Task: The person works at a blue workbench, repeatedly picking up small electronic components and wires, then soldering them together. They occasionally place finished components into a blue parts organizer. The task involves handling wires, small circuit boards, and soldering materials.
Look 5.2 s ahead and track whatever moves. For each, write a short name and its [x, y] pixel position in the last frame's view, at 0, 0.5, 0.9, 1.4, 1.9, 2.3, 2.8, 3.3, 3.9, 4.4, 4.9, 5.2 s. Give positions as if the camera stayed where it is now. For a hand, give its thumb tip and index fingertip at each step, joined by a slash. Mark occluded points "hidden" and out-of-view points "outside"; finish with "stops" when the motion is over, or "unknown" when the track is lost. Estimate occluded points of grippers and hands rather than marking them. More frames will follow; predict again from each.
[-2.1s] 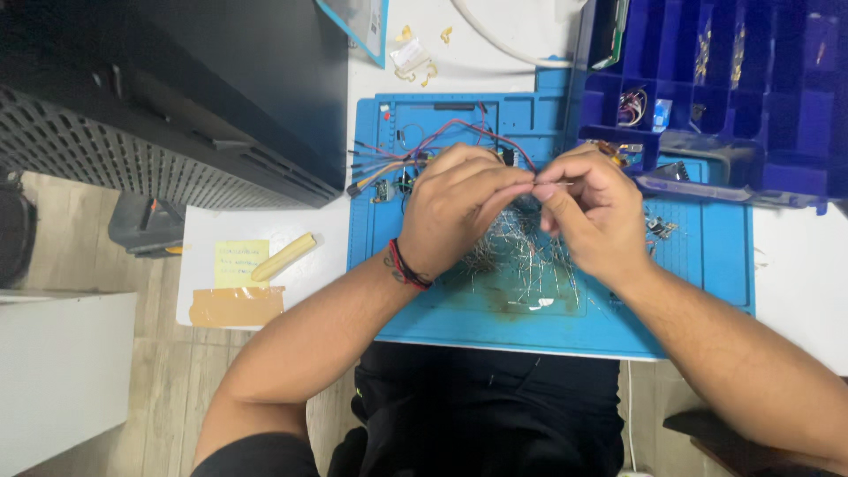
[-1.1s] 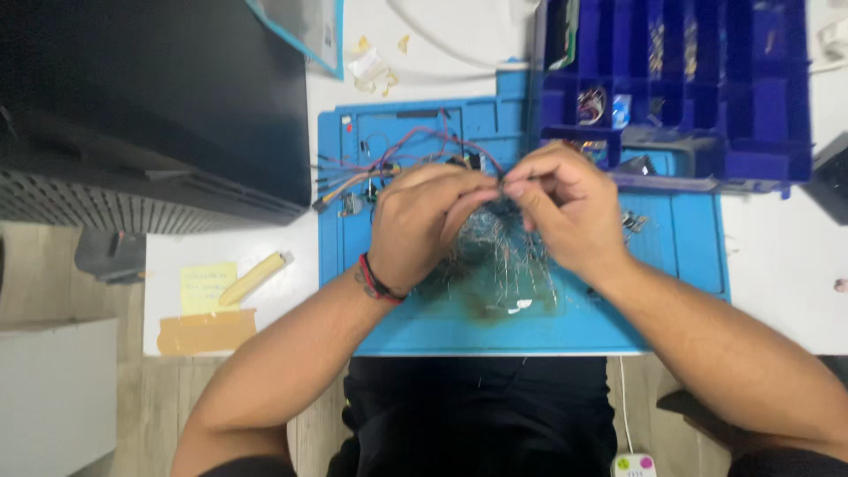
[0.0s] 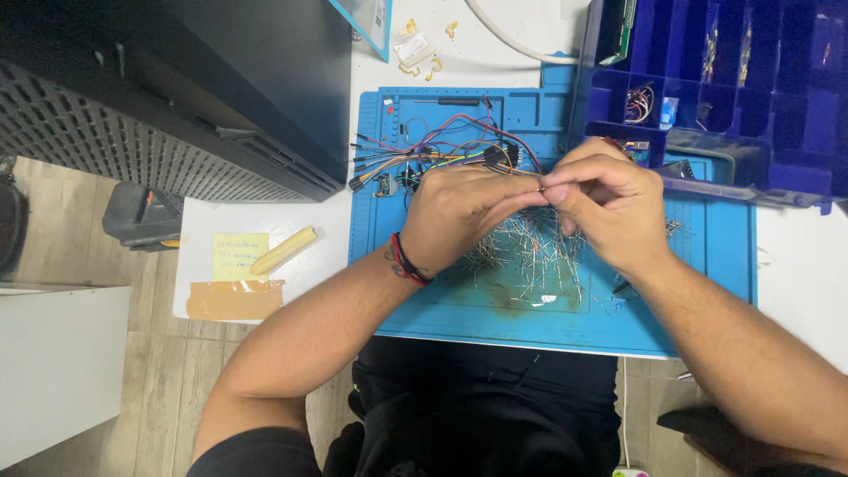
small resistor with wire leads: [542, 189] [545, 185] [548, 184] [545, 182] [728, 65] hidden hidden hidden hidden hidden hidden hidden
left hand: [539, 193]/[549, 187] [534, 189]/[554, 177] [532, 190]/[551, 179] [535, 192]/[553, 181] [544, 194]/[544, 171] [532, 181]/[528, 174] [347, 262]/[449, 223] [466, 193]/[498, 205] [525, 182]/[534, 176] [540, 192]/[548, 180] [541, 194]/[551, 186] [538, 194]/[552, 192]
right hand: [549, 184]/[547, 180] [546, 183]/[546, 176] [555, 177]/[555, 171] [556, 172]/[551, 176] [731, 57]/[748, 51] [724, 27]/[737, 11] [537, 210]/[509, 193] [524, 200]/[533, 207] [545, 183]/[543, 180] [555, 179]/[554, 175] stops

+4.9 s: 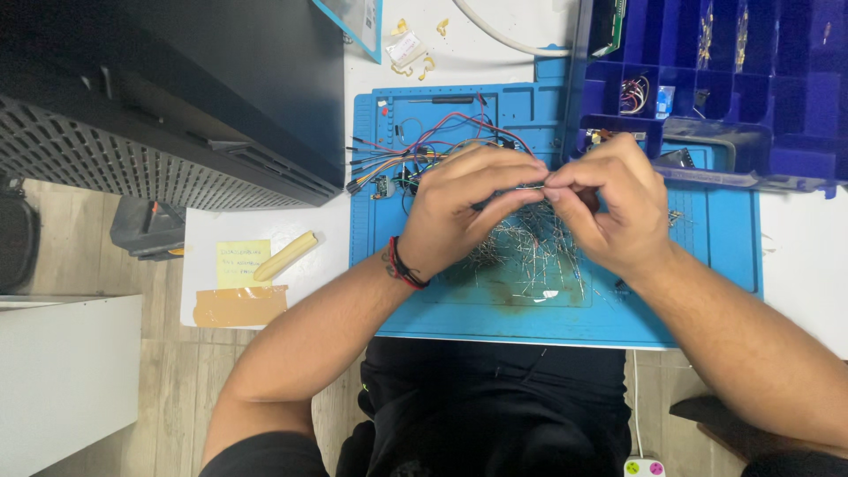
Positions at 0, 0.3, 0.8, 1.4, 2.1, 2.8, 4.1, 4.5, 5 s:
small resistor with wire leads: [542, 186] [547, 185] [550, 189] [735, 28] hidden hidden hidden hidden hidden
left hand: [538, 191]/[547, 183] [535, 191]/[548, 188] [536, 192]/[551, 187] [529, 175]/[530, 156] [471, 198]/[498, 196] [501, 194]/[482, 209] [541, 202]/[551, 182] [533, 194]/[542, 177] [540, 197]/[544, 171]
right hand: [554, 179]/[552, 177] [555, 177]/[553, 176] [555, 180]/[556, 177] [735, 46]/[751, 28] [658, 96]/[659, 88] [577, 167]/[572, 159] [539, 205]/[556, 197] [554, 189]/[559, 190] [554, 179]/[563, 187]

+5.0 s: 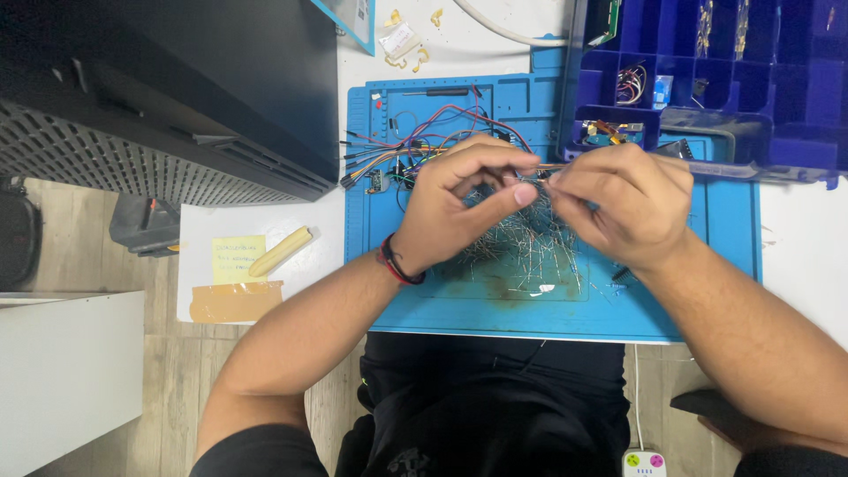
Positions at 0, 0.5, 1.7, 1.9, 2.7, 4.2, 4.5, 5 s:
small resistor with wire leads: [541, 180] [544, 184] [539, 190] [541, 191] [738, 12] hidden hidden hidden
left hand: [532, 191]/[536, 165] [534, 190]/[539, 180] [529, 189]/[536, 183] [531, 190]/[536, 187] [538, 186]/[534, 165] [461, 165]/[500, 143] [465, 160]/[492, 139] [517, 189]/[520, 163]
right hand: [547, 173]/[556, 181] [549, 169]/[549, 177] [544, 179]/[543, 183] [546, 180]/[541, 186] [752, 18]/[740, 16] [508, 218]/[503, 208] [500, 234]/[492, 215] [538, 184]/[544, 184]

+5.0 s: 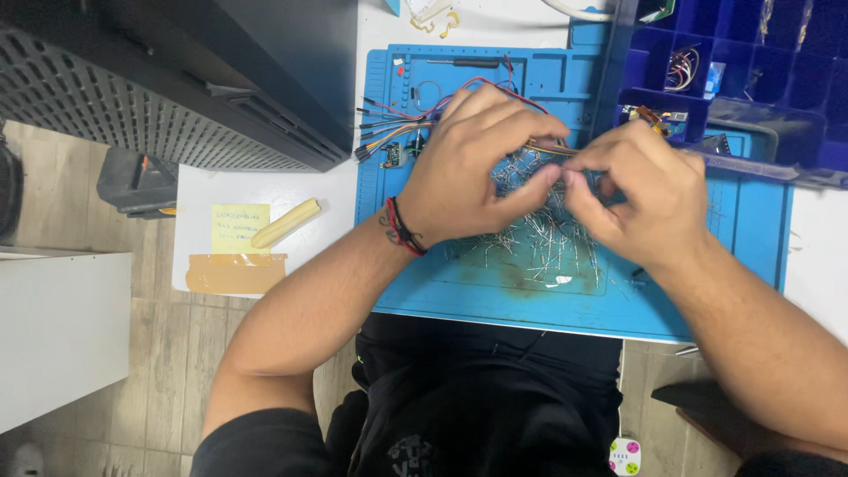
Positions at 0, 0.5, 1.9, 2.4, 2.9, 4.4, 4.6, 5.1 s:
small resistor with wire leads: [562, 167] [576, 166] [575, 162] [586, 166] [575, 176] stops
left hand: [556, 170]/[562, 142] [571, 170]/[567, 164] [563, 159]/[570, 155] [573, 174]/[572, 142] [577, 182]/[572, 173] [566, 166]/[568, 165] stops
right hand: [571, 167]/[578, 167] [579, 168]/[597, 158] [585, 156]/[600, 159] [603, 162]/[613, 167] [570, 172]/[579, 172] [588, 151]/[593, 162] [587, 161]/[589, 169] [580, 164]/[592, 166]

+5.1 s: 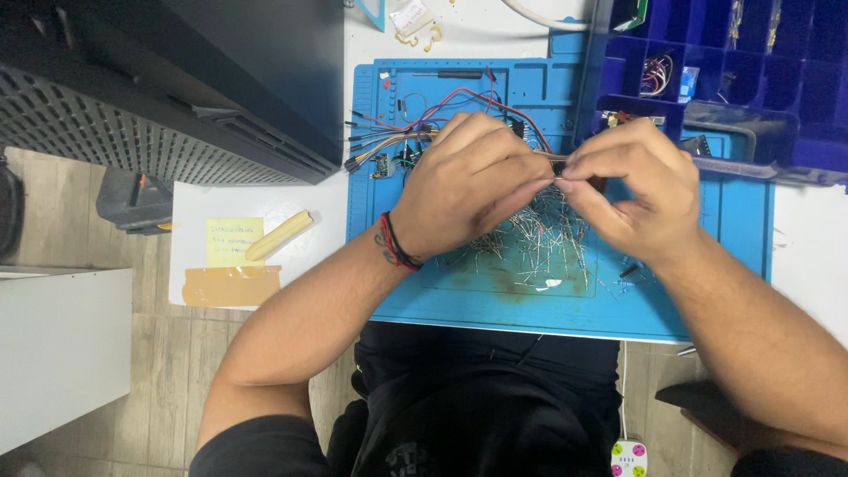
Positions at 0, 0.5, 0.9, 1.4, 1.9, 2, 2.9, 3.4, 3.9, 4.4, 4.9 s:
small resistor with wire leads: [555, 179] [560, 175] [762, 19] hidden hidden hidden hidden hidden hidden hidden hidden
left hand: [546, 178]/[546, 172] [547, 174]/[546, 168] [555, 170]/[543, 135] [496, 133]/[527, 122] [453, 134]/[507, 100] [455, 136]/[509, 103] [555, 180]/[556, 158] [545, 163]/[552, 158] [551, 182]/[558, 159] [543, 160]/[553, 154] [545, 163]/[550, 161]
right hand: [559, 171]/[571, 172] [571, 169]/[575, 173] [770, 27]/[774, 27] [782, 27]/[789, 33] [508, 233]/[492, 194] [498, 229]/[489, 204] [549, 163]/[563, 160] [549, 162]/[562, 154] [565, 150]/[567, 154] [561, 153]/[565, 156] [558, 158]/[560, 161]

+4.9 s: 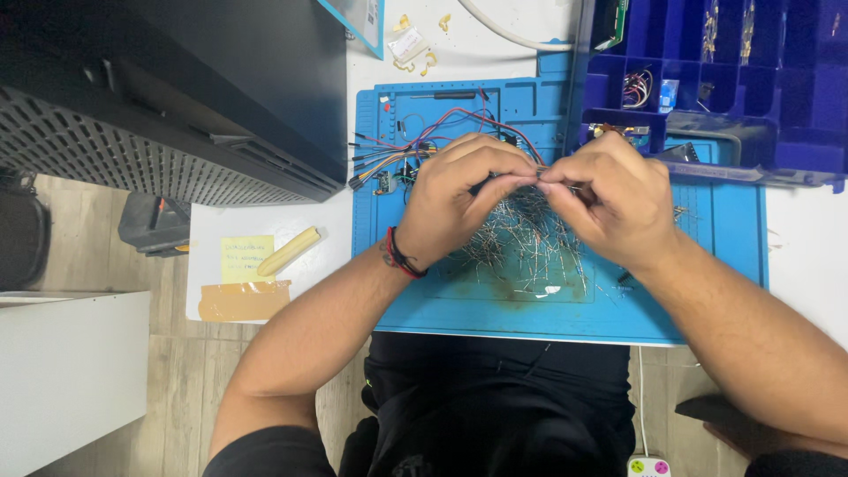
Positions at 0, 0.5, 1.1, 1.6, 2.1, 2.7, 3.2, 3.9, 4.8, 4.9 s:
left hand: [532, 175]/[536, 173] [533, 180]/[538, 182] [536, 184]/[547, 180] [536, 196]/[544, 193] [536, 190]/[546, 183] [539, 196]/[544, 185] [538, 195]/[537, 192] [534, 192]/[541, 189] stops
right hand: [546, 170]/[548, 172] [549, 174]/[551, 174] [547, 175]/[548, 172] [549, 182]/[550, 181] [549, 182]/[553, 179] [552, 180]/[555, 181] [546, 184]/[552, 185] [551, 181]/[558, 178] [547, 180]/[558, 175] [546, 181]/[565, 175]

